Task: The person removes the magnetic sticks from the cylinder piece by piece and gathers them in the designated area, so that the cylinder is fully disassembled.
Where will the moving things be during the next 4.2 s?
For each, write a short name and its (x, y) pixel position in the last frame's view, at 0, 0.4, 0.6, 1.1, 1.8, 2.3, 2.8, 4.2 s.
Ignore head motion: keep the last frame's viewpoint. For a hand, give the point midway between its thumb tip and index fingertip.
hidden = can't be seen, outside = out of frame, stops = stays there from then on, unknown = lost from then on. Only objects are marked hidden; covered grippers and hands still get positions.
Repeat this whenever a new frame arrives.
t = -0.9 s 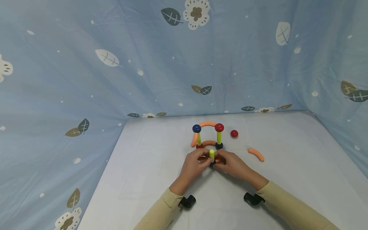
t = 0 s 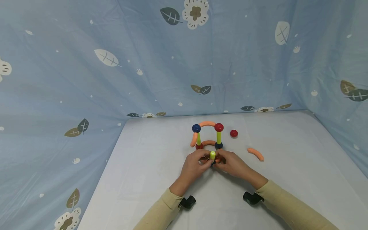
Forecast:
lime green straight magnetic stick: (212, 156) (213, 157) (213, 155) (206, 156) (182, 152) (171, 148) (165, 148) (163, 149)
left hand: (212, 160) (212, 160) (211, 159) (205, 160) (182, 156) (169, 150) (162, 148) (160, 151)

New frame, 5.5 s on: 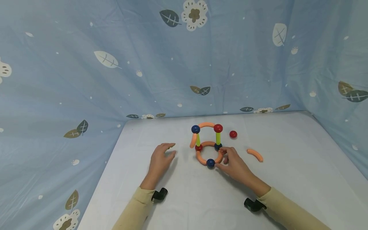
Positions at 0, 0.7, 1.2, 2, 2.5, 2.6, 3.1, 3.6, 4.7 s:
orange curved magnetic stick: (193, 141) (193, 141) (193, 141) (193, 146) (193, 147) (193, 148) (196, 150) (201, 152) (208, 152)
dark blue magnetic ball: (195, 129) (195, 129) (195, 129) (192, 134) (190, 136) (191, 136) (191, 139) (192, 143) (197, 147)
left hand: (173, 149) (190, 150) (195, 149) (193, 153) (192, 154) (193, 154) (193, 157) (194, 160) (198, 163)
right hand: (218, 159) (218, 158) (217, 158) (218, 157) (215, 162) (215, 164) (217, 161) (219, 156) (219, 150)

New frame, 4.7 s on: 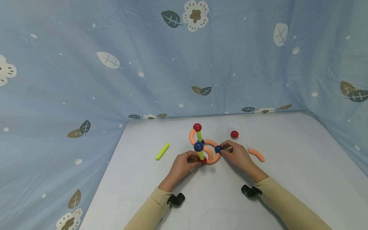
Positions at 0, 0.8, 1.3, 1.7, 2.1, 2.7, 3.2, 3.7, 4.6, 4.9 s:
orange curved magnetic stick: (209, 152) (209, 152) (209, 152) (209, 152) (209, 152) (209, 152) (209, 151) (210, 150) (215, 149) (223, 150)
left hand: (199, 162) (198, 162) (192, 160) (187, 154) (187, 149) (195, 148) (199, 148) (201, 146) stops
right hand: (220, 150) (222, 150) (222, 154) (219, 155) (215, 154) (210, 153) (206, 152) (207, 151) (211, 150) (220, 151)

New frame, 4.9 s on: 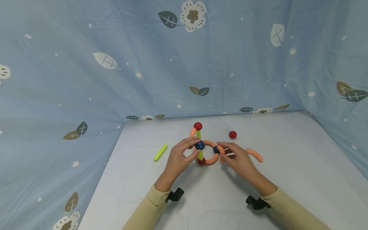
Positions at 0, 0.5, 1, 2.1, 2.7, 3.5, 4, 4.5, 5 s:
orange curved magnetic stick: (221, 151) (246, 149) (264, 147) (271, 150) stops
left hand: (199, 147) (199, 147) (199, 147) (199, 147) (198, 146) (198, 146) (192, 142) (191, 140) (194, 142)
right hand: (218, 151) (244, 149) (261, 146) (269, 150) (267, 147) (247, 150) (234, 152) (213, 151) (198, 148)

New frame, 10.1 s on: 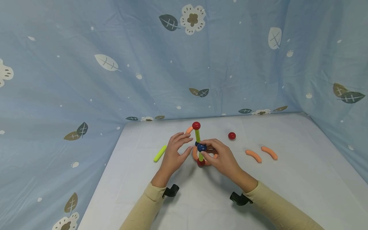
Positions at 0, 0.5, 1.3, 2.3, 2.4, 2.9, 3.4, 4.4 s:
dark blue magnetic ball: (202, 148) (201, 147) (202, 147) (203, 147) (203, 147) (204, 147) (207, 146) (225, 134)
left hand: (191, 144) (190, 146) (192, 151) (201, 157) stops
right hand: (199, 150) (200, 149) (200, 150) (201, 149) (201, 149) (202, 149) (205, 147) (223, 134)

